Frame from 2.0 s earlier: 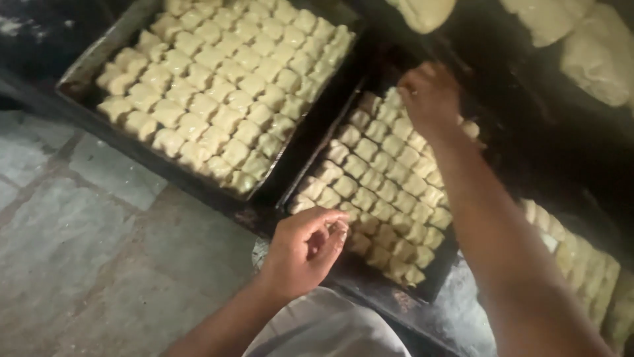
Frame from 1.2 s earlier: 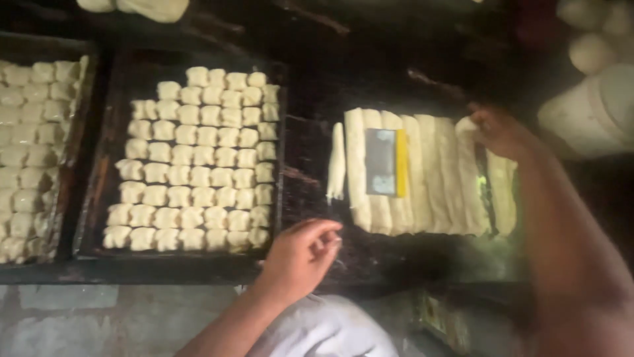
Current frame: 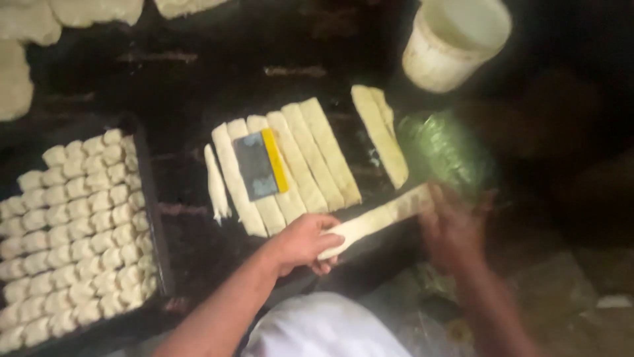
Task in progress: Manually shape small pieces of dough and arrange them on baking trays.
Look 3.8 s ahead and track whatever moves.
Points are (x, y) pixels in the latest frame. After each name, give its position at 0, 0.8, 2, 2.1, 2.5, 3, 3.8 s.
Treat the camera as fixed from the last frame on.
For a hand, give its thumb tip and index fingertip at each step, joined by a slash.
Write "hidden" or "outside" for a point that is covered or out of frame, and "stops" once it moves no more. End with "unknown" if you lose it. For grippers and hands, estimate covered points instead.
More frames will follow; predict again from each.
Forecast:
yellow-handled dough scraper: (261, 165) (261, 165) (261, 165) (261, 165) (273, 172) (341, 288) (440, 213)
long dough strip: (376, 218) (378, 230) (322, 267) (302, 282) (328, 267) (342, 262) hidden
left hand: (345, 239)/(349, 240) (326, 251)/(323, 243) (224, 289)/(222, 283) (222, 310)/(222, 300) (250, 298)/(243, 271) (267, 291)/(263, 273) (270, 272)/(270, 259)
right hand: (422, 208)/(424, 188) (358, 258)/(366, 229) (273, 319)/(259, 291) (286, 276)/(286, 271) (272, 174)/(295, 133) (342, 283)/(357, 251) (443, 209)/(454, 194)

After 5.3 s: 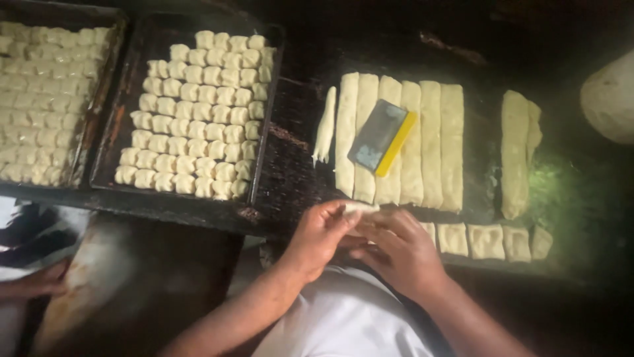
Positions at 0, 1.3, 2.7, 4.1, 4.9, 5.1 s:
small dough piece: (360, 208) (336, 252) (242, 185) (144, 45) (137, 48) (137, 48)
small dough piece: hidden hidden hidden hidden (356, 234) (333, 232)
left hand: (353, 214)/(362, 215) (330, 272)/(320, 255) (248, 198)/(256, 180) (84, 218)/(82, 206) (231, 209)/(235, 200) (284, 238)/(293, 211)
right hand: (369, 242)/(370, 228) (352, 245)/(348, 231) (268, 212)/(254, 194) (146, 41)/(149, 38) (360, 231)/(369, 225) (344, 243)/(345, 235)

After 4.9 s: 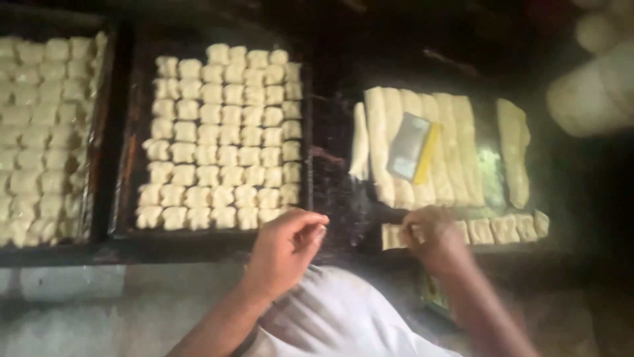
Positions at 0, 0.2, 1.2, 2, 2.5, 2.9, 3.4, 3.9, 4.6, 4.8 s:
small dough piece: (395, 236) (384, 238) (361, 181) (394, 211) (412, 213) (422, 218) (357, 196) (354, 196) (358, 207) (325, 205)
left hand: (320, 229)/(322, 219) (368, 249)/(371, 223) (362, 183)/(348, 170) (405, 217)/(382, 172) (411, 207)/(404, 198) (425, 230)/(411, 206) (366, 201)/(360, 186) (358, 198)/(350, 185) (353, 213)/(346, 192) (324, 212)/(324, 207)
right hand: (404, 233)/(408, 226) (399, 246)/(397, 238) (369, 225)/(364, 215) (397, 204)/(390, 204) (413, 226)/(415, 216) (418, 210)/(411, 205) (397, 211)/(396, 206) (384, 236)/(385, 235) (376, 219)/(371, 211) (335, 190)/(317, 179)

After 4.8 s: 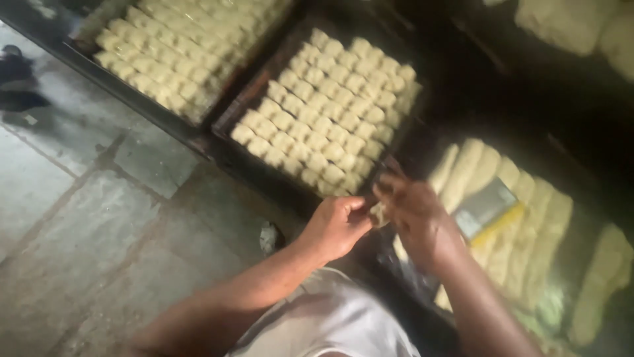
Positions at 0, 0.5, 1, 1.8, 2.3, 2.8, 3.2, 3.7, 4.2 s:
small dough piece: (379, 213) (351, 41) (345, 49) stops
small dough piece: (450, 302) (450, 302) (450, 302) (450, 302) (407, 298) (393, 270) (411, 259) (421, 274) (388, 240)
left hand: (374, 220)/(376, 219) (259, 148)/(264, 136) (270, 143)/(272, 137) (341, 214)/(346, 209) (411, 304)/(425, 275) (389, 268)/(401, 260) (410, 268)/(426, 267) (419, 287)/(407, 283) (391, 252)/(402, 238)
right hand: (395, 206)/(385, 187) (355, 48)/(365, 45) (349, 57)/(355, 45) (506, 262)/(509, 261) (429, 303)/(428, 294) (408, 279)/(411, 272) (403, 299)/(427, 274) (432, 279)/(429, 271) (400, 269)/(404, 267)

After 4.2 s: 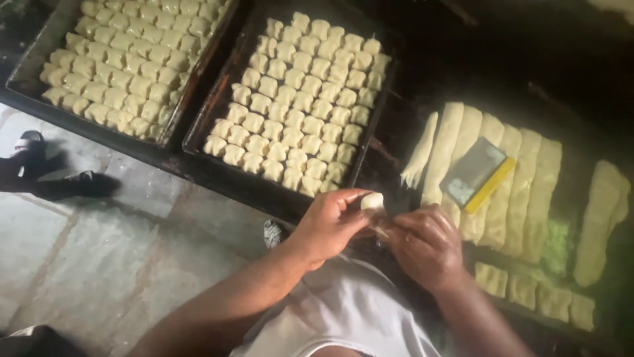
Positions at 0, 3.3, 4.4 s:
left hand: (375, 215)/(384, 200) (230, 246)/(228, 248) (216, 260)/(214, 265)

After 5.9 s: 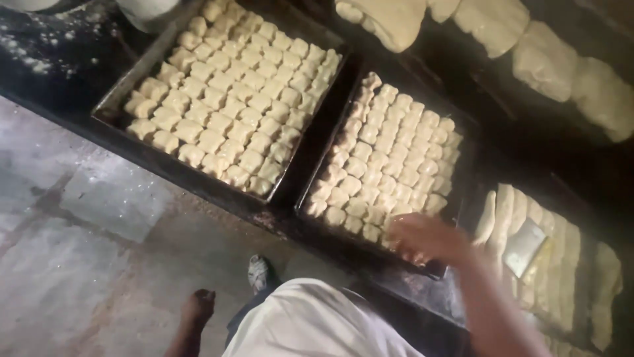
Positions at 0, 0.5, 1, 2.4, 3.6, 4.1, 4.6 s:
left hand: (216, 292)/(211, 294) (216, 300)/(210, 304) (217, 293)/(210, 297) (206, 300)/(198, 303) (215, 314)/(207, 318) unknown
right hand: (396, 223)/(395, 230) (338, 194)/(337, 207) (330, 178)/(333, 151) (405, 150)/(425, 132) (336, 157)/(334, 148) (389, 102)/(386, 92) (414, 126)/(436, 111)

